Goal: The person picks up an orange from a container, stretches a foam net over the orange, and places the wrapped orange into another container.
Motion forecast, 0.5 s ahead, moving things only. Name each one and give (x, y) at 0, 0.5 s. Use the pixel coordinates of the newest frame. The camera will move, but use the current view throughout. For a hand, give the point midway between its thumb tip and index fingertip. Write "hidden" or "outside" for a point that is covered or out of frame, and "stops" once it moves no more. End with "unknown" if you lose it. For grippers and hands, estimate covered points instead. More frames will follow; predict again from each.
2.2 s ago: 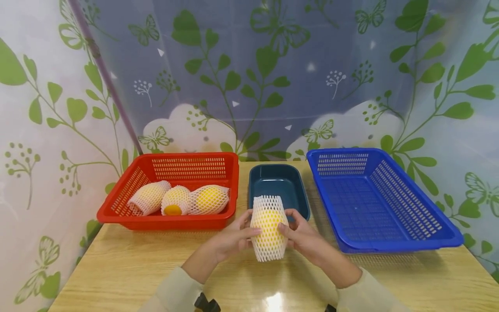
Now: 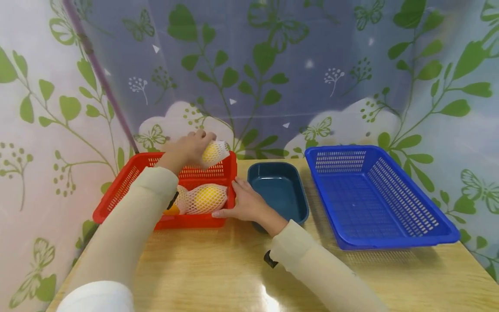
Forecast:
orange wrapped in white foam net: (213, 153) (212, 166)
left hand: (215, 153) (215, 164)

